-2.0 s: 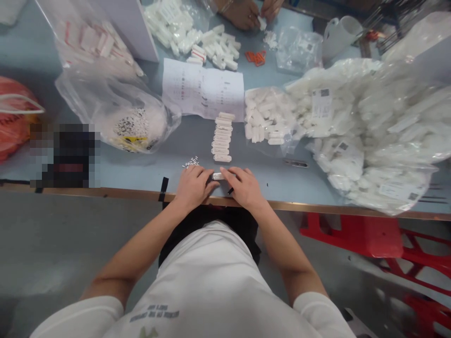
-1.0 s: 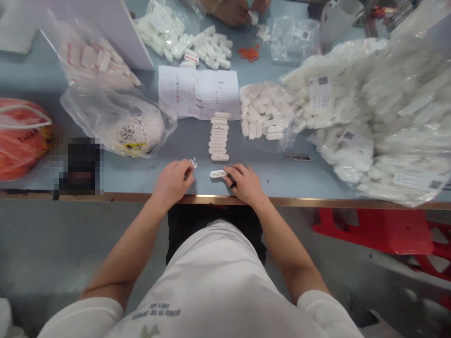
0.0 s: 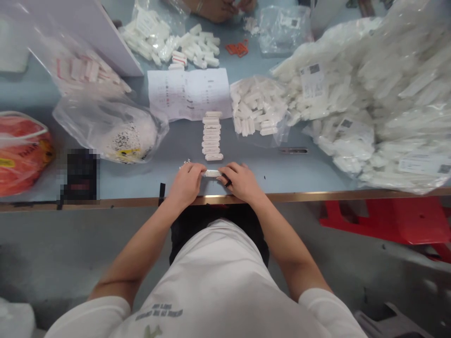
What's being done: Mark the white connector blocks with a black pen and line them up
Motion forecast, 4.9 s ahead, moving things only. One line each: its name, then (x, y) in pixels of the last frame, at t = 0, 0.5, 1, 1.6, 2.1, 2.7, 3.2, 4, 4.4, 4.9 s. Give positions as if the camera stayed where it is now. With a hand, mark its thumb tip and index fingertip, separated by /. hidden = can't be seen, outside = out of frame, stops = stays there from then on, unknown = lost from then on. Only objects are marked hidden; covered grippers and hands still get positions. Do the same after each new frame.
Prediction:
left hand: (201, 172)/(204, 172) (203, 173)/(205, 173) (203, 175)/(207, 177) (203, 178)/(210, 175) (202, 179)/(210, 175) (177, 170)/(177, 170) (185, 170)/(186, 169) (201, 174)/(206, 174) (204, 174)/(209, 172) (202, 174)/(206, 170)

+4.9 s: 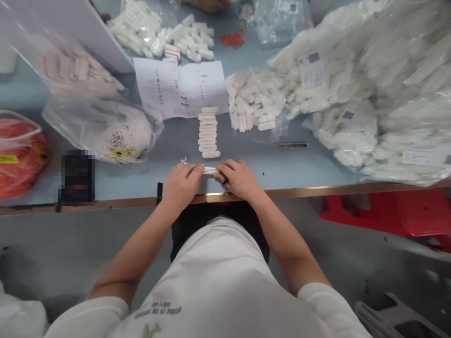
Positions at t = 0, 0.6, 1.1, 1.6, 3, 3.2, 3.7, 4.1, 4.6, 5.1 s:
left hand: (199, 172)/(204, 168) (187, 171)/(194, 162) (174, 172)/(175, 172) (174, 171)/(175, 173) (201, 172)/(205, 171) (202, 173)/(205, 173) (202, 174)/(206, 173) (199, 178)/(208, 172) (199, 178)/(207, 172) (196, 177)/(204, 172)

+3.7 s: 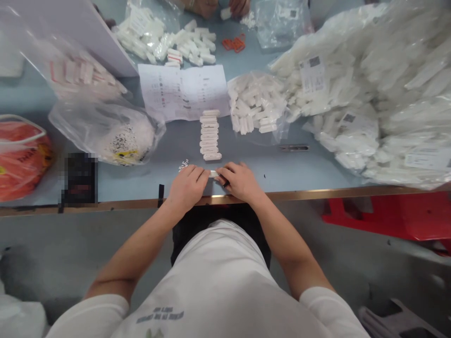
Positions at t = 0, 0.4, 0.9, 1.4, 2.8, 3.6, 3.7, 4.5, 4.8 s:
left hand: (203, 176)/(208, 175) (201, 179)/(209, 173) (201, 180)/(209, 174) (198, 178)/(206, 174) (180, 164)/(179, 165) (203, 170)/(204, 174) (203, 170)/(204, 174) (200, 177)/(208, 175) (199, 179)/(208, 175)

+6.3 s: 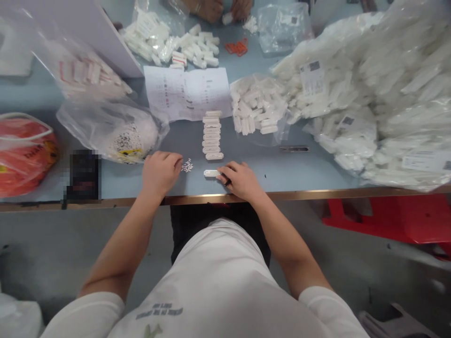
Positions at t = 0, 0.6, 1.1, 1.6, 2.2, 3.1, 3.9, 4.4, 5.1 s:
left hand: (181, 160)/(181, 160) (188, 159)/(186, 161) (208, 169)/(208, 171) (207, 171)/(208, 173) (205, 177)/(213, 174) (189, 158)/(186, 161) (211, 170)/(209, 171) (208, 172)/(210, 174) (207, 173)/(212, 173)

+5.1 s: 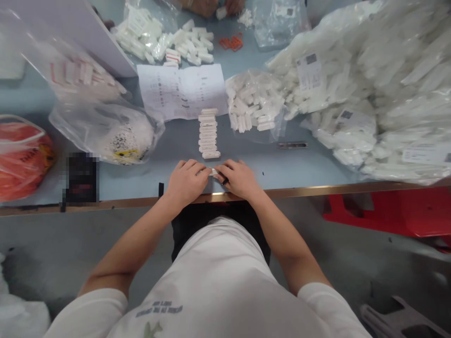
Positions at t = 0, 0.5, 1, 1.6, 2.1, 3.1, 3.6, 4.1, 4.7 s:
left hand: (204, 172)/(209, 172) (202, 176)/(209, 173) (177, 163)/(176, 164) (182, 163)/(182, 164) (182, 164)/(185, 163) (208, 170)/(209, 171) (204, 174)/(209, 171) (199, 170)/(203, 167) (203, 176)/(209, 173)

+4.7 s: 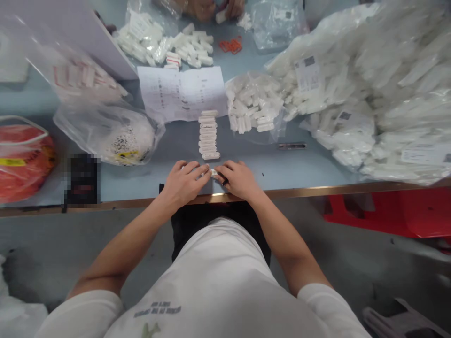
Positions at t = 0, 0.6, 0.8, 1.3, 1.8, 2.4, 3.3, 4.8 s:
left hand: (203, 177)/(209, 173) (181, 163)/(180, 164) (183, 161)/(182, 165) (195, 166)/(198, 165) (209, 171)/(211, 170) (208, 173)/(212, 171) (206, 178)/(213, 174) (173, 167)/(174, 170)

